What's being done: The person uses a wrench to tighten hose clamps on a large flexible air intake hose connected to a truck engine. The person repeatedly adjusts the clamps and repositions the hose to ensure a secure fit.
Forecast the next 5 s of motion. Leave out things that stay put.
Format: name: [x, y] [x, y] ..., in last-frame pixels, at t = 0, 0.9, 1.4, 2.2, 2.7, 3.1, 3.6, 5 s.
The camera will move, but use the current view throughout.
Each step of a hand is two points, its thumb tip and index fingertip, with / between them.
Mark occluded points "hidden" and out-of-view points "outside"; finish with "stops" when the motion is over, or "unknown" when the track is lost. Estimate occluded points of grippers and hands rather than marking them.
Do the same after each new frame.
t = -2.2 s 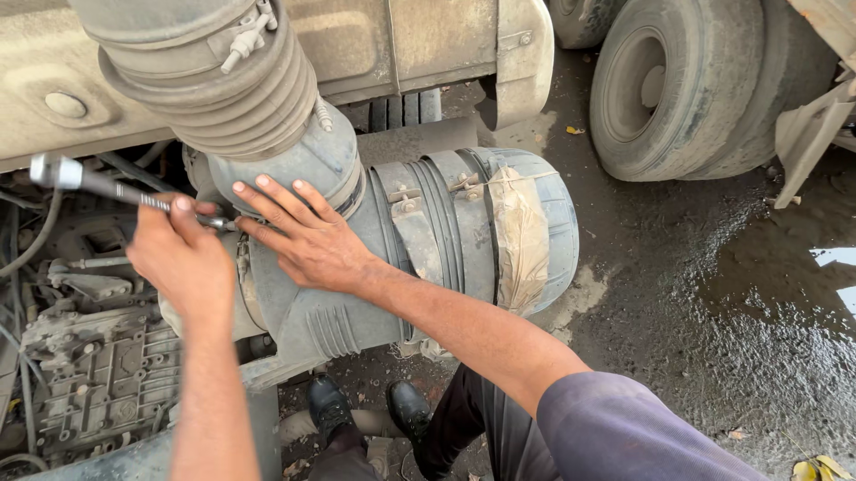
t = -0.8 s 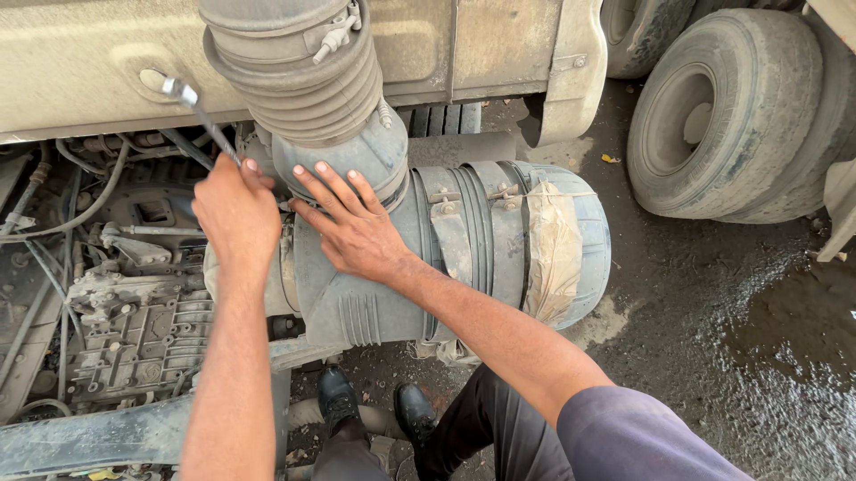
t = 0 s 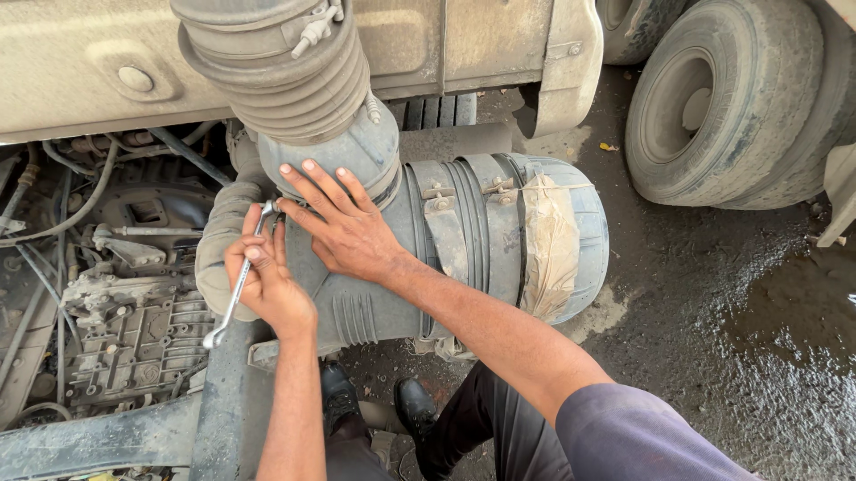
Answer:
silver ring wrench: [243, 273] [239, 273] [223, 126] [206, 204] [259, 283] [264, 282] [206, 210] [209, 244]
left hand: [247, 246]/[260, 239] [237, 220]/[264, 224] [242, 135]/[233, 145] [253, 183]/[253, 196] [266, 229]/[272, 224] [252, 243]/[274, 230] [232, 176]/[252, 183] [233, 191]/[250, 199]

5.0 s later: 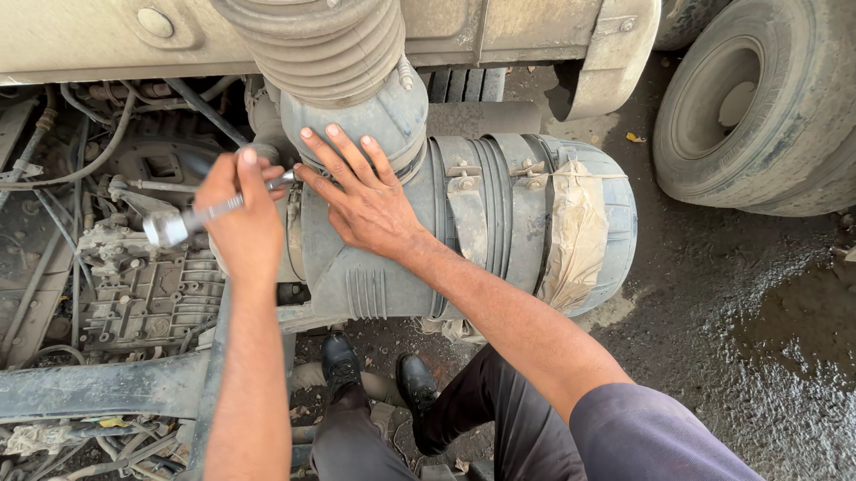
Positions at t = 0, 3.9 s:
right hand: [338, 204]/[300, 169] [371, 198]/[350, 171]

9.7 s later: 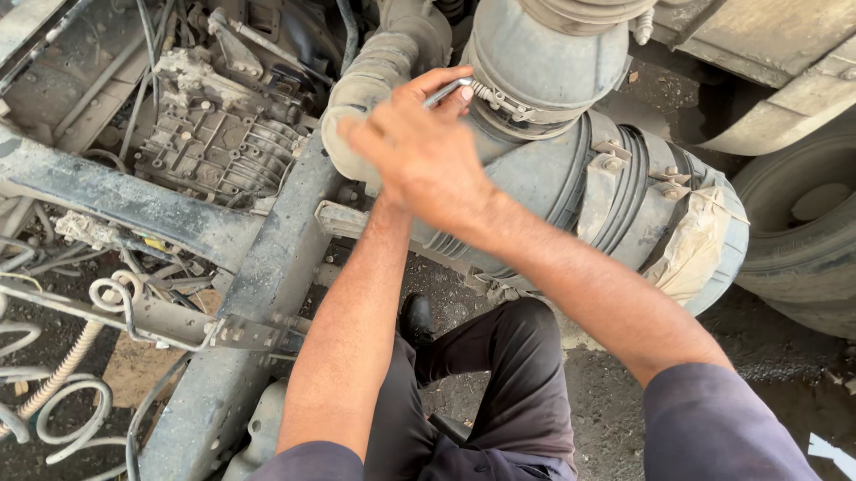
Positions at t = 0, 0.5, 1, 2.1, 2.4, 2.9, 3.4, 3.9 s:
silver ring wrench: [428, 103] [467, 17] hidden outside outside [418, 107] [427, 126] outside
left hand: [465, 100]/[457, 71] [468, 79]/[467, 63] [462, 82]/[466, 69] [465, 82]/[459, 75] [470, 83]/[463, 70] [480, 90]/[475, 70] [485, 96]/[482, 76] [470, 93]/[463, 98]

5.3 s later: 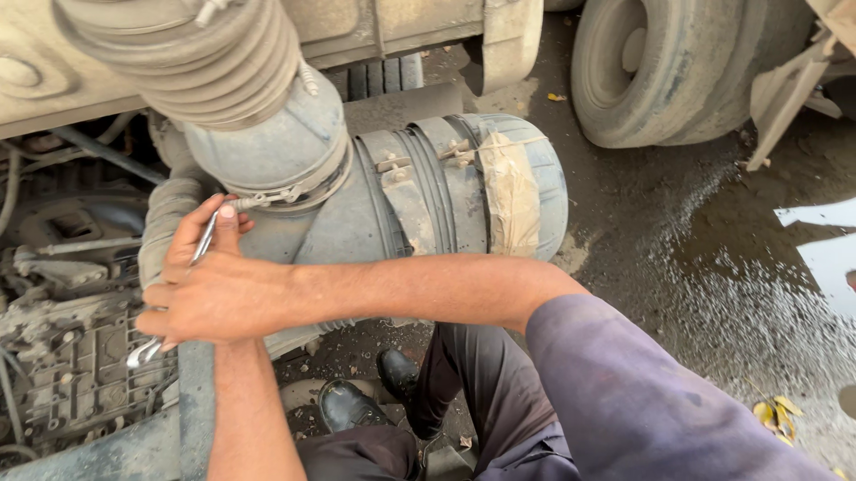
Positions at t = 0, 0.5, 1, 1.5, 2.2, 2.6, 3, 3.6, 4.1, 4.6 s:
silver ring wrench: [185, 278] [95, 157] [102, 214] [184, 275] [117, 175] [118, 180] [153, 271] [158, 266] [114, 155] [170, 271]
left hand: [229, 212]/[216, 196] [225, 205]/[221, 206] [221, 207]/[211, 204] [222, 206]/[211, 195] [229, 207]/[226, 209] [222, 203]/[215, 203] [208, 210]/[206, 199] [225, 207]/[217, 195] [226, 198]/[221, 204] [239, 207]/[237, 215]
right hand: [166, 348]/[163, 310] [74, 170]/[85, 153] [63, 233]/[89, 210] [169, 338]/[168, 308] [96, 200]/[108, 186] [74, 192]/[98, 172] [132, 327]/[132, 297] [136, 305]/[138, 286] [61, 160]/[103, 146] [147, 334]/[153, 303]

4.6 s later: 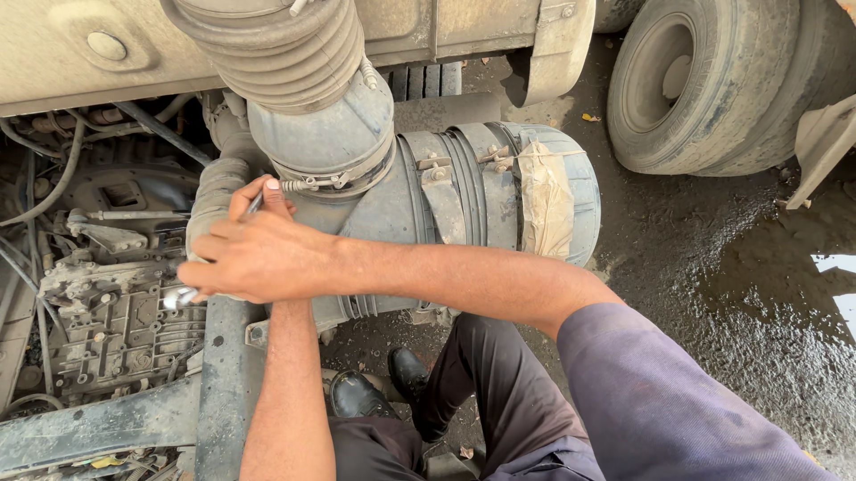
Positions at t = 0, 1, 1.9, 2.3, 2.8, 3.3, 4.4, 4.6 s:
silver ring wrench: [225, 243] [205, 136] [208, 239] [192, 121] [215, 239] [204, 234] [233, 256] [192, 167]
left hand: [289, 190]/[286, 198] [281, 185]/[276, 193] [288, 195]/[283, 203] [279, 187]/[277, 200] [290, 194]/[284, 203] [287, 191]/[284, 201] [274, 200]/[271, 190] [273, 195]/[278, 195]
right hand: [203, 298]/[211, 270] [166, 137]/[197, 125] [185, 269]/[196, 242] [160, 118]/[193, 114] [196, 292]/[208, 262] [182, 241]/[193, 213] [217, 307]/[219, 275] [165, 177]/[191, 164]

